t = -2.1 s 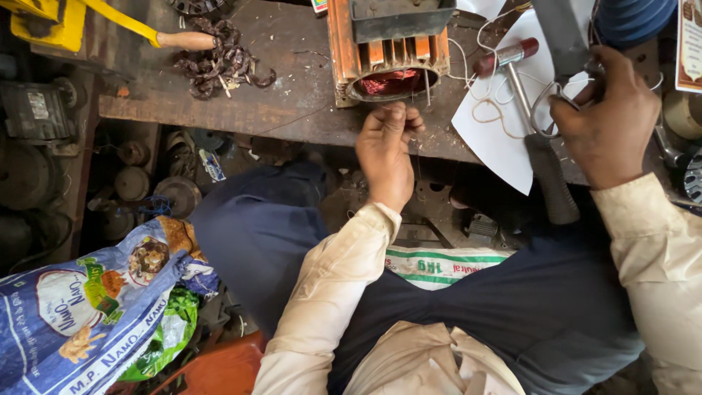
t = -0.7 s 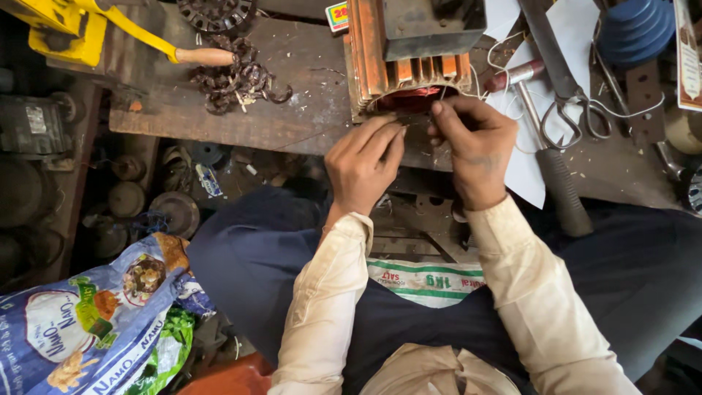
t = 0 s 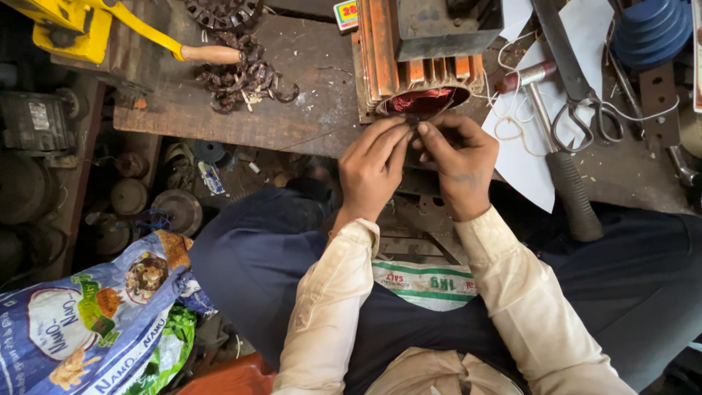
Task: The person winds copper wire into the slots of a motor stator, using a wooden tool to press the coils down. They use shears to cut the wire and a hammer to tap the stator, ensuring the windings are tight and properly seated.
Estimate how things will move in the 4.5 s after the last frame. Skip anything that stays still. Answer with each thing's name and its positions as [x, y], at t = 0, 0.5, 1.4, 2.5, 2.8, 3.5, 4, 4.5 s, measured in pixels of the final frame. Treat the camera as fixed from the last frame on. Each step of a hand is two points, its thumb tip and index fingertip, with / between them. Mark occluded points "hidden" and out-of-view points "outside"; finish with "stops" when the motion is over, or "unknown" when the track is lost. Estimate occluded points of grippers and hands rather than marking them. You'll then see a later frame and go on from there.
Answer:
thin copper wire strand: [417, 124] [419, 129] [439, 120] [435, 118] [436, 119] [437, 124] [440, 115] [439, 121]
left hand: [405, 134]/[404, 126] [404, 138]/[399, 123] [417, 122]/[421, 131] [420, 113]/[408, 115] [421, 117]/[400, 124] [424, 122]/[442, 94] [416, 103]/[420, 93] [452, 154]/[428, 130]
right hand: [426, 129]/[427, 125] [437, 121]/[435, 115] [467, 100]/[461, 106] [454, 106]/[476, 93] [437, 137]/[458, 125] [437, 137]/[440, 114] [447, 111]/[448, 112] [449, 106]/[456, 107]

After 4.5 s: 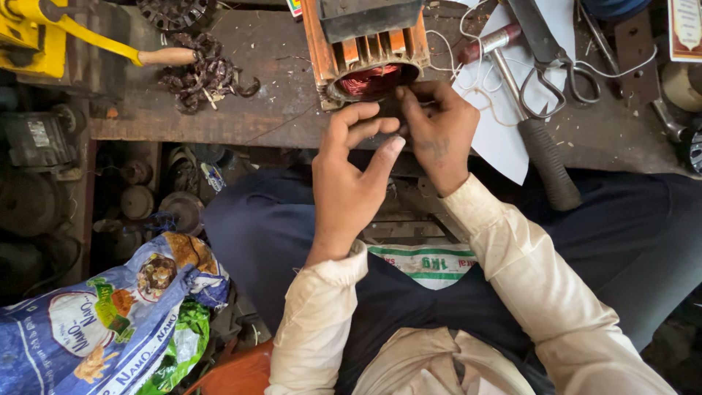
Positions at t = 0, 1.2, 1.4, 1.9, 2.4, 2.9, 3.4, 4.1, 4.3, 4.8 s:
orange finned motor stator with copper windings: [367, 46] [367, 46] [367, 46] [372, 51] [375, 53] [377, 61] [369, 81] [373, 91] [374, 84] [374, 84]
thin copper wire strand: [397, 103] [387, 105] [391, 110] [373, 117] [377, 115] [385, 112] [384, 112] [393, 137] [387, 133] [328, 146]
left hand: [396, 135]/[371, 114] [338, 163]/[335, 145] [348, 103]/[325, 102] [356, 104]/[331, 91] [366, 98]/[328, 85] [382, 99]/[331, 90] [376, 112]/[337, 86] [383, 122]/[362, 106] [374, 139]/[373, 117] [305, 160]/[296, 134]
right hand: [404, 87]/[413, 87] [398, 82]/[416, 88] [398, 86]/[412, 96] [390, 96]/[391, 100] [407, 90]/[424, 95] [417, 85]/[441, 59] [415, 91]/[425, 71] [430, 110]/[420, 77] [434, 110]/[422, 92] [430, 125]/[415, 116]

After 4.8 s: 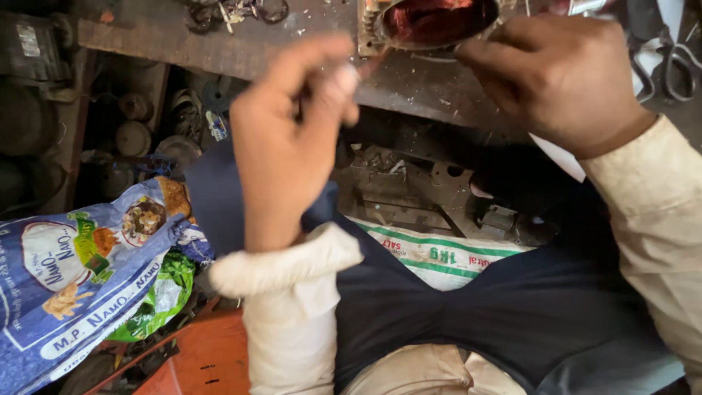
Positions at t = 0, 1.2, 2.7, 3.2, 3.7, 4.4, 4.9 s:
orange finned motor stator with copper windings: [433, 20] [433, 20] [433, 20] outside outside outside outside
thin copper wire strand: [375, 61] [449, 188] [455, 65] [493, 4] outside outside outside
left hand: [345, 74]/[338, 40] [438, 293]/[461, 285] [474, 122]/[435, 53] unknown
right hand: [490, 70]/[476, 54] [516, 42]/[499, 30] [458, 76]/[449, 67] [494, 23]/outside outside outside outside

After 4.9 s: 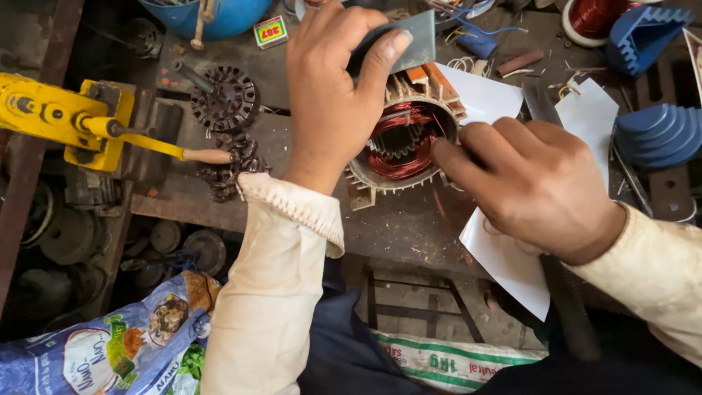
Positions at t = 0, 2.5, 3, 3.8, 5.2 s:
orange finned motor stator with copper windings: [404, 126] [411, 116] [407, 105] [414, 101] [415, 102]
thin copper wire strand: [438, 195] [442, 220] [448, 199] [444, 194] [443, 187]
left hand: [405, 34]/[381, 36] [386, 62]/[358, 43] [388, 188]/[367, 133] [386, 185]/[362, 156] [390, 181]/[362, 160]
right hand: [477, 178]/[446, 139] [440, 155]/[439, 144] [435, 149]/[430, 140] [426, 165]/[415, 157] [449, 118]/[454, 112]

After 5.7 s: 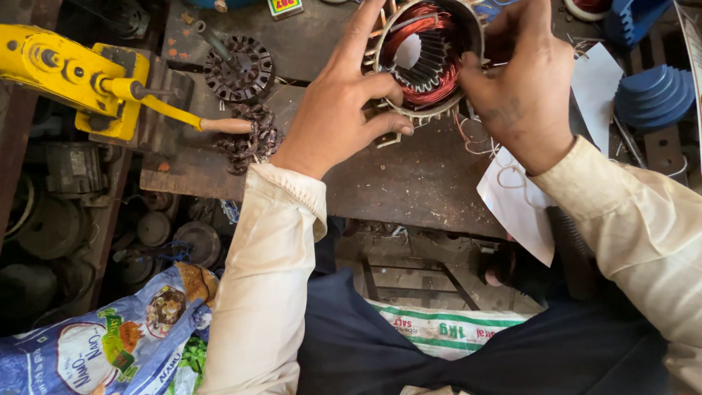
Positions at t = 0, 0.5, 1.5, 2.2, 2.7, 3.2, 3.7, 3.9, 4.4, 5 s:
orange finned motor stator with copper windings: [428, 53] [424, 55] [427, 62] [422, 68] [427, 71] [421, 70] [426, 64] [419, 68] [430, 72] [423, 71]
thin copper wire strand: [461, 129] [461, 129] [471, 122] [490, 103] [471, 130] [483, 61] [555, 51] [522, 72] [453, 116] [442, 152]
left hand: [410, 128]/[391, 104] [401, 120]/[386, 121] [392, 132]/[424, 128] [390, 131]/[394, 134] [421, 149]/[401, 125] [440, 120]/[430, 99] [444, 106]/[422, 91] [397, 107]/[402, 93] [387, 111]/[407, 78] [402, 116]/[407, 83]
right hand: [473, 55]/[505, 27] [469, 60]/[489, 28] [472, 124]/[468, 121] [483, 95]/[483, 83] [457, 98]/[472, 93] [472, 63]/[472, 96] [480, 96]/[459, 68] [474, 106]/[443, 67] [474, 107]/[467, 83] [449, 115]/[446, 95]

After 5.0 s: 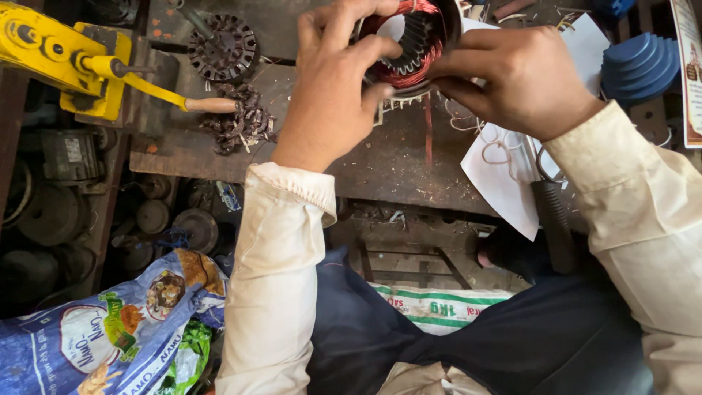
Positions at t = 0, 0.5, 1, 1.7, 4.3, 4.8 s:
orange finned motor stator with copper windings: [408, 42] [409, 39] [411, 41] [404, 49] [432, 47] hidden
large metal shears: [542, 156] [542, 156] [542, 156] [542, 156] [580, 94] [591, 102]
thin copper wire strand: [429, 126] [433, 144] [476, 238] stops
left hand: [388, 91]/[391, 54] [404, 85]/[395, 52] [414, 93]/[396, 84] [395, 126]/[391, 114] outside unknown
right hand: [436, 88]/[432, 66] [444, 63]/[459, 55] [452, 35]/[473, 23] [449, 45]/[470, 20] [557, 127]/[566, 101] [564, 132]/[567, 87]

